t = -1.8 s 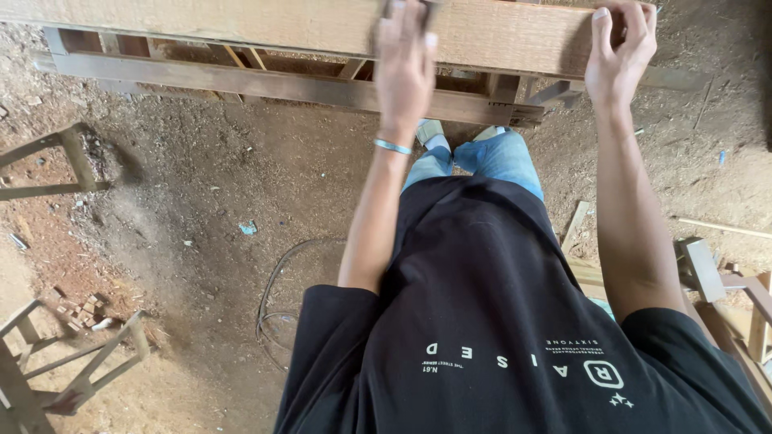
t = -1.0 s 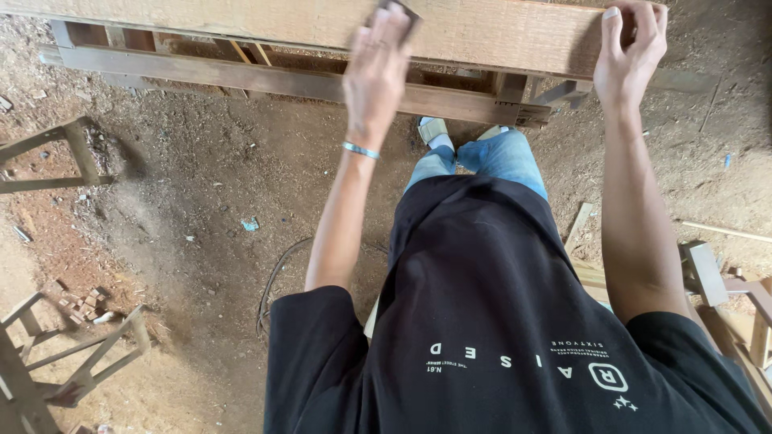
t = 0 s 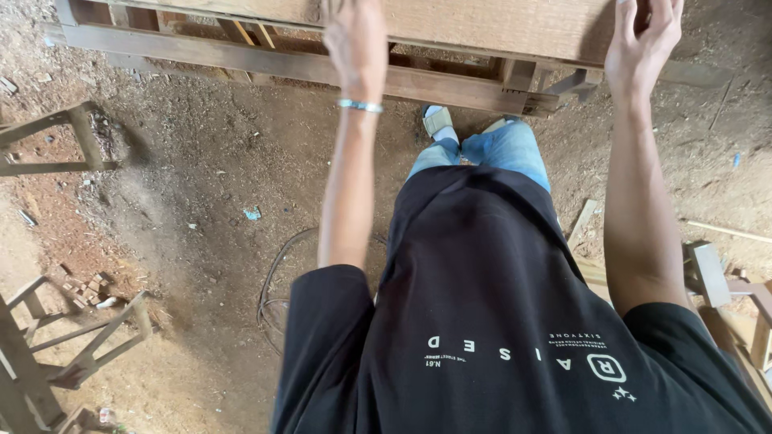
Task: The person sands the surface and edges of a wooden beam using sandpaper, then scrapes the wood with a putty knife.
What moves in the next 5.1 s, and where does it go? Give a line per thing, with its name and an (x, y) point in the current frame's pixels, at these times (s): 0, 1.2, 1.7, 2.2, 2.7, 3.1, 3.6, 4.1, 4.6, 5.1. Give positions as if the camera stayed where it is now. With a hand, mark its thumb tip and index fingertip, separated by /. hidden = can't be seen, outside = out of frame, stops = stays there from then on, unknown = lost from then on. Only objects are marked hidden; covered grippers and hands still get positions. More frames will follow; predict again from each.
dark brown sandpaper: hidden (366, 1) (353, 14) (393, 16) (411, 32) (390, 21) (411, 28) (352, 20) (425, 28) (413, 29)
left hand: outside outside (395, 9)/outside (410, 24)/outside (413, 47)/(406, 18) (405, 35)/(397, 11) (403, 41)/(395, 12) (390, 30)/(377, 10) (411, 38)/(403, 22) (374, 23)/(365, 3)

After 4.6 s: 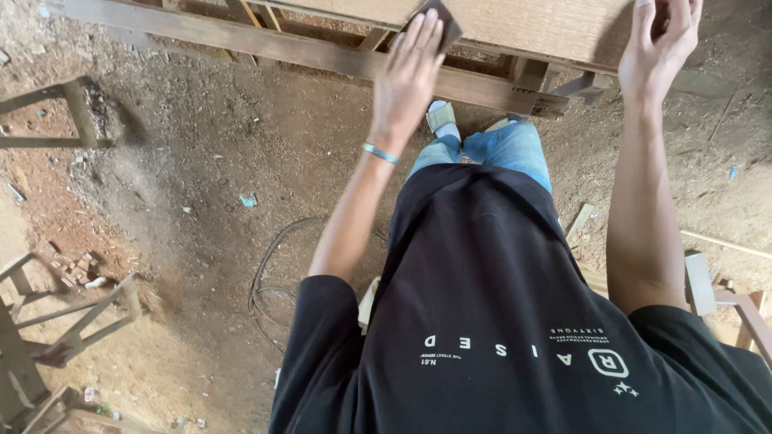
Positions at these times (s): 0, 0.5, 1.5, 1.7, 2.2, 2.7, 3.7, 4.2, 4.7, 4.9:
dark brown sandpaper: (435, 27) (424, 27) (401, 27) (391, 20) (390, 21) (390, 23) (390, 28) (337, 33) (388, 32) (409, 31)
left hand: (422, 36)/(414, 19) (384, 19)/outside (403, 50)/(391, 20) (403, 33)/(390, 4) (404, 41)/(401, 23) (386, 19)/outside (398, 33)/(392, 25) (366, 30)/(359, 15) (367, 16)/(359, 7) (416, 47)/(409, 16)
right hand: outside (644, 8)/outside (636, 17)/(633, 12) (638, 11)/(637, 1) (647, 3)/outside (647, 11)/outside (639, 8)/outside (606, 15)/(611, 2) (595, 10)/outside (614, 16)/(626, 1)

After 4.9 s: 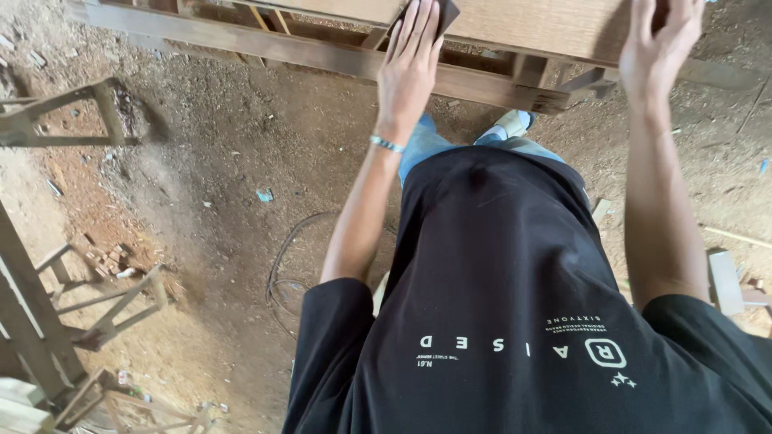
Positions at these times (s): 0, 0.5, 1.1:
dark brown sandpaper: (429, 17) (465, 26) (470, 38)
left hand: (436, 33)/(429, 2) (469, 56)/(475, 12) (430, 59)/outside
right hand: outside (555, 47)/outside (455, 68)/(476, 21)

